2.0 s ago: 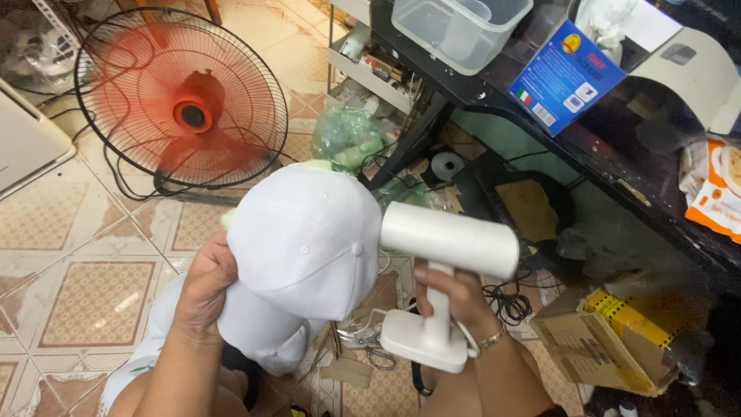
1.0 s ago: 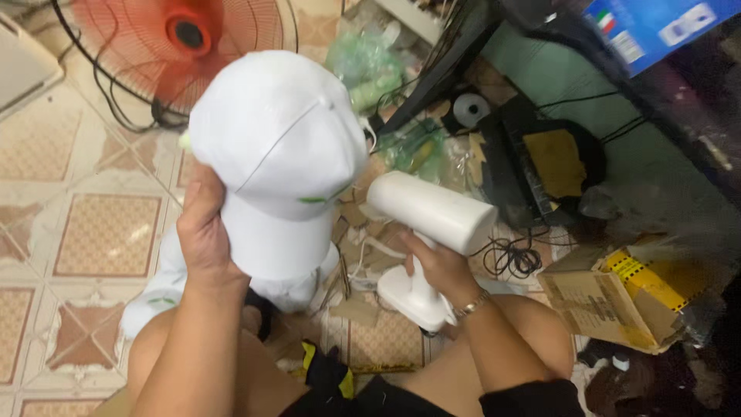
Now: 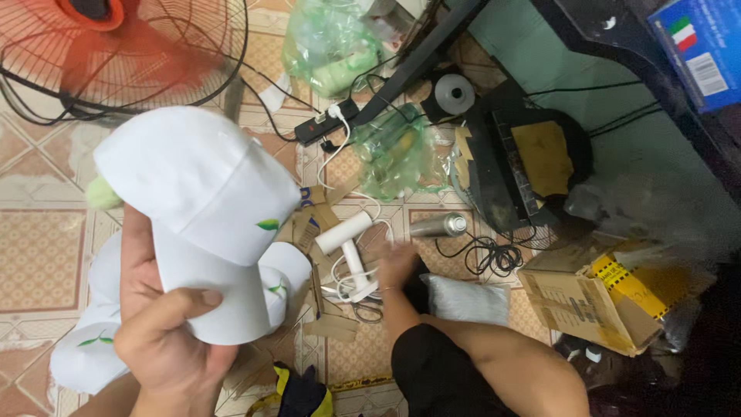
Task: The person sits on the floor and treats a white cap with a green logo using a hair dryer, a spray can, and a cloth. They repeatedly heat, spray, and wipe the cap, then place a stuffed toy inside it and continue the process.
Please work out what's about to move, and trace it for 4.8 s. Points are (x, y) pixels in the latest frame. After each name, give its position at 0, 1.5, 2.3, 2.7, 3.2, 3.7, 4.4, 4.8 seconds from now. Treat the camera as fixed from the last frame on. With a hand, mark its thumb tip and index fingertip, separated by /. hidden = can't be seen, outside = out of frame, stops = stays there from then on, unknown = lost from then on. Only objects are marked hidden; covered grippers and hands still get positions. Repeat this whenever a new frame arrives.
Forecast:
white cap with green logo: (203, 214) (228, 380) hidden hidden hidden outside outside (180, 350)
silver spray can: (438, 226) outside outside outside outside outside (339, 376) (405, 304)
green striped plush toy: (102, 193) (139, 219) outside outside hidden hidden hidden hidden
left hand: (206, 302)/(158, 175) outside/(137, 275) unknown
right hand: (383, 236)/(399, 238) (430, 409)/(505, 323) unknown

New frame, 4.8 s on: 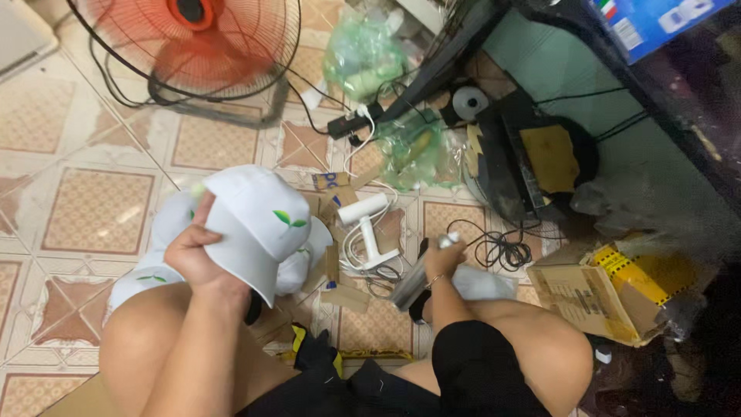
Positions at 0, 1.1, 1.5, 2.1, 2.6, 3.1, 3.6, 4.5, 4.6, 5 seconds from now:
white cap with green logo: (255, 226) (369, 366) outside (444, 394) (439, 348) (399, 349) (248, 227) (220, 204) (230, 201) (241, 188)
silver spray can: (421, 276) hidden hidden hidden hidden hidden (392, 278) stops
green striped plush toy: hidden (287, 362) (294, 365) (121, 390) outside stops
left hand: (204, 233)/(221, 178) outside/(367, 316) outside outside outside/(373, 339) (362, 371)/(352, 319) (257, 315)/(270, 310) (223, 268)/(237, 246) (225, 268)/(225, 237) (233, 268)/(252, 268)
right hand: (431, 234)/(462, 235) (482, 416)/(483, 392) outside/(438, 412) (509, 395)/(512, 381) outside/(474, 378) (454, 355)/(467, 316) (397, 198)/(374, 192) (331, 262)/(340, 267) (333, 258)/(341, 263) (365, 223)/(371, 230)

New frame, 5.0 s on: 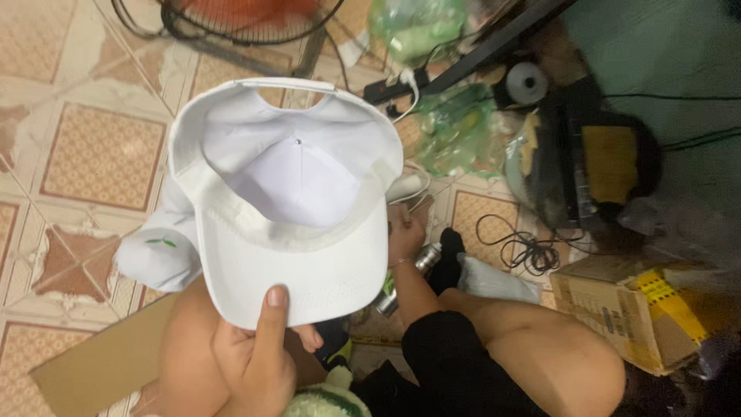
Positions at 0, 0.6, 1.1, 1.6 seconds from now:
white cap with green logo: (289, 199) (401, 352) (415, 389) outside
small cardboard strips: hidden (636, 372) outside outside
left hand: (276, 296)/(294, 291) outside/(352, 402) outside/(349, 398) outside
right hand: (394, 212)/(399, 220) outside/(734, 363) outside outside

